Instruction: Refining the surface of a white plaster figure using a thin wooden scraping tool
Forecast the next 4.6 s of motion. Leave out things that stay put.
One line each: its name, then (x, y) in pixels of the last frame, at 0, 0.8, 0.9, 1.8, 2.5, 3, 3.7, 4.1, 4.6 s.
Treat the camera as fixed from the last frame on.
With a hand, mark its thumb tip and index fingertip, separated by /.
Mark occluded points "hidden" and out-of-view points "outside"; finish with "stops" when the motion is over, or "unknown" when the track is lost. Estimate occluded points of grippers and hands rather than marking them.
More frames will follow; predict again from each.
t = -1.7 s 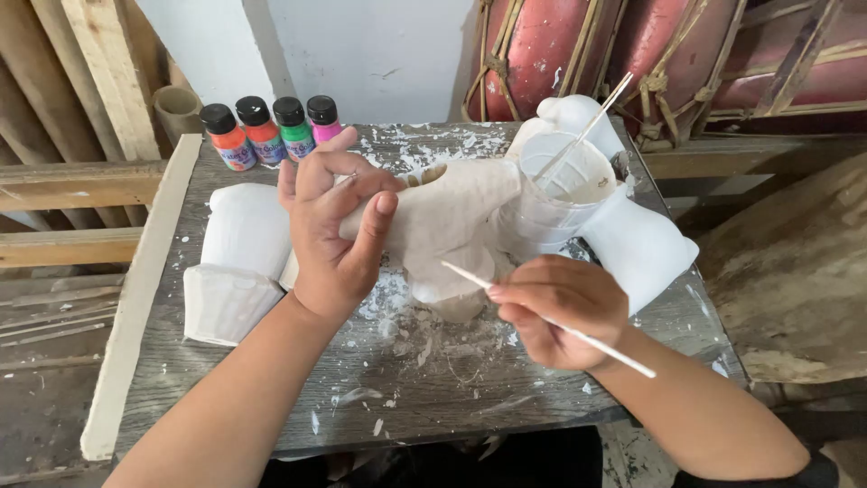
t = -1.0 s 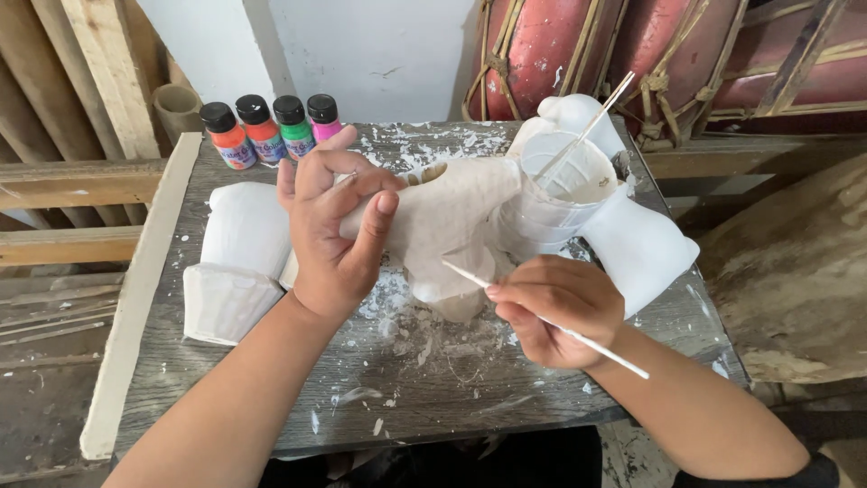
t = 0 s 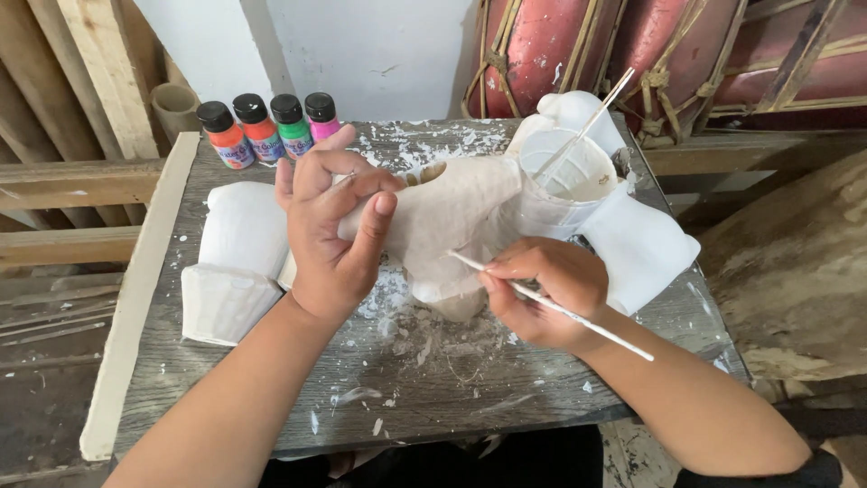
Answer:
thin white wooden tool: (550, 305) (545, 323) (532, 324) (548, 322) (540, 328) (548, 324) (539, 333) (563, 324) (554, 331)
right hand: (487, 273)/(485, 273) (484, 293)/(480, 296) (470, 294)/(466, 298) (488, 295)/(487, 298) (483, 292)/(479, 300) (494, 279)/(485, 290) (478, 296)/(471, 307) (497, 282)/(491, 293) (496, 293)/(488, 302)

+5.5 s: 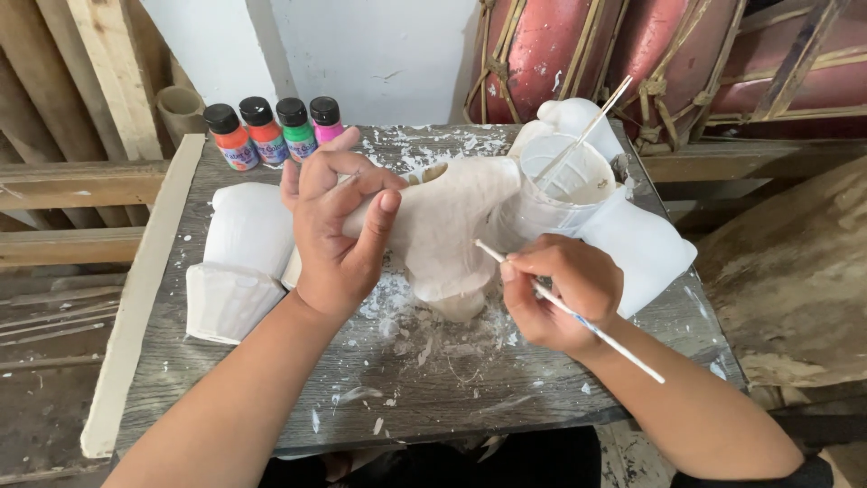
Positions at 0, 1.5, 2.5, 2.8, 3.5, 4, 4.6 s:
thin white wooden tool: (570, 310) (564, 322) (552, 321) (572, 297) (530, 330) (538, 321) (564, 303)
right hand: (509, 261)/(508, 268) (509, 280)/(501, 282) (493, 283)/(485, 287) (514, 248)/(513, 250) (473, 292)/(470, 300) (486, 285)/(479, 288) (508, 255)/(509, 263)

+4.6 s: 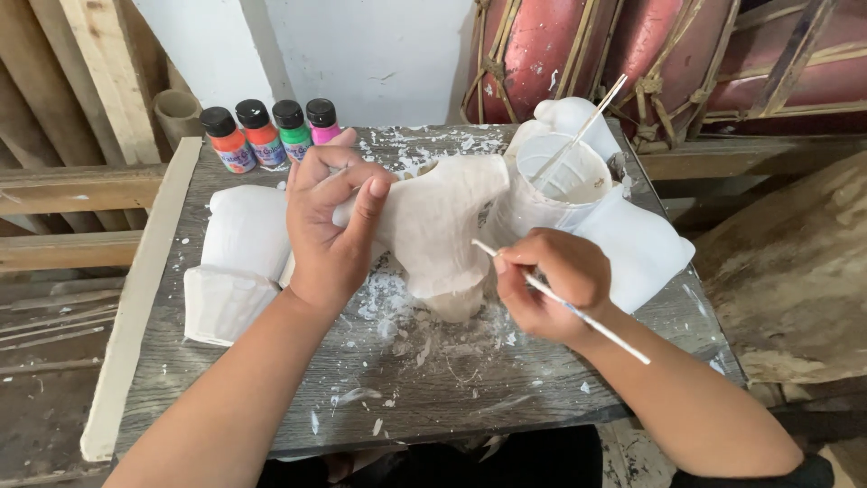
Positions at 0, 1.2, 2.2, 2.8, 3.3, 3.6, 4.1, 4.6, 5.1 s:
thin white wooden tool: (561, 301) (556, 296) (552, 250) (533, 286) (550, 285) (577, 284) (608, 272) (638, 178) (548, 170)
paint-stained wooden brush: (578, 133) (578, 133) (578, 133) (578, 133) (578, 133) (578, 133) (578, 133) (578, 133) (592, 116)
left hand: (382, 180)/(392, 186) (386, 179)/(392, 187) (388, 181)/(393, 187) (386, 181)/(392, 190) (387, 183)/(392, 189) (388, 184)/(394, 192) (390, 190)/(394, 192) (340, 220)/(402, 198) (346, 223)/(400, 198)
right hand: (505, 254)/(505, 262) (491, 270)/(484, 267) (484, 260)/(485, 258) (467, 276)/(465, 281) (474, 270)/(472, 279) (508, 253)/(503, 266) (543, 224)/(556, 221) (603, 182)/(566, 187) (545, 197)/(525, 193)

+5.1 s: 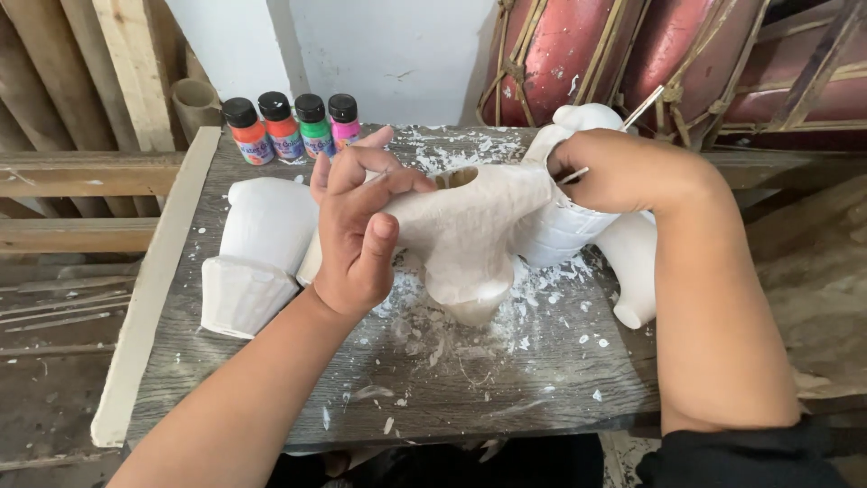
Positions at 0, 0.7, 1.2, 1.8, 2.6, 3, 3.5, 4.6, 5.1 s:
thin white wooden tool: (574, 175) (582, 170) (608, 156) (572, 158) (569, 158) (570, 157) (620, 112) (585, 258) (580, 296)
paint-stained wooden brush: (627, 122) (648, 128) (602, 138) (615, 104) (613, 101) (608, 102) (587, 125) stops
left hand: (386, 220)/(433, 196) (390, 217)/(434, 198) (394, 214)/(436, 197) (395, 214)/(437, 201) (395, 216)/(437, 200) (396, 216)/(438, 199) (395, 215)/(436, 197) (389, 201)/(431, 191) (393, 200)/(432, 187)
right hand: (571, 202)/(549, 196) (594, 202)/(571, 204) (595, 164)/(612, 173) (575, 161)/(554, 174) (566, 167)/(556, 185) (567, 167)/(557, 187) (662, 63)/(643, 90) (638, 246)/(582, 250) (545, 291)/(520, 290)

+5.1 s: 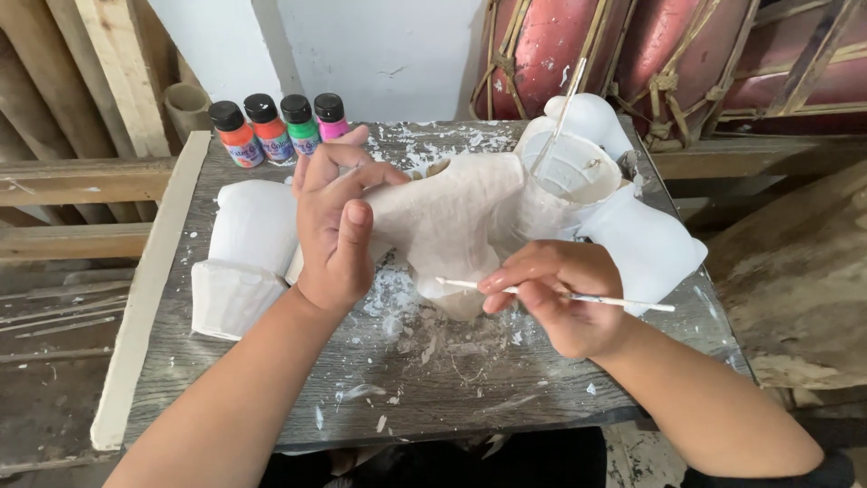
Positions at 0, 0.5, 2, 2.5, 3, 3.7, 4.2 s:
thin white wooden tool: (555, 294) (560, 312) (550, 316) (536, 327) (531, 329) (570, 310) (574, 312)
right hand: (521, 289)/(496, 289) (510, 311)/(500, 316) (493, 299)/(479, 307) (480, 315)/(466, 317) (480, 306)/(470, 311) (518, 278)/(511, 287) (523, 277)/(517, 293)

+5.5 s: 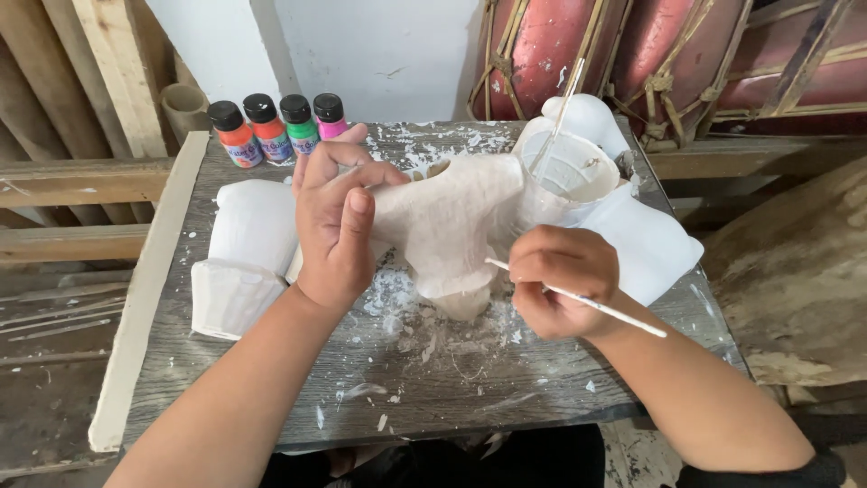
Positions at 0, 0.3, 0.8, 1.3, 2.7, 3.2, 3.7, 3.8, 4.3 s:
thin white wooden tool: (576, 297) (567, 303) (578, 295) (579, 271) (561, 304) (565, 305) (583, 279) (562, 294) (575, 277)
right hand: (526, 262)/(521, 282) (512, 271)/(507, 288) (521, 258)/(518, 276) (516, 272)/(547, 248) (499, 287)/(492, 299) (500, 290)/(492, 304) (516, 271)/(502, 274) (497, 285)/(487, 297) (505, 273)/(497, 279)

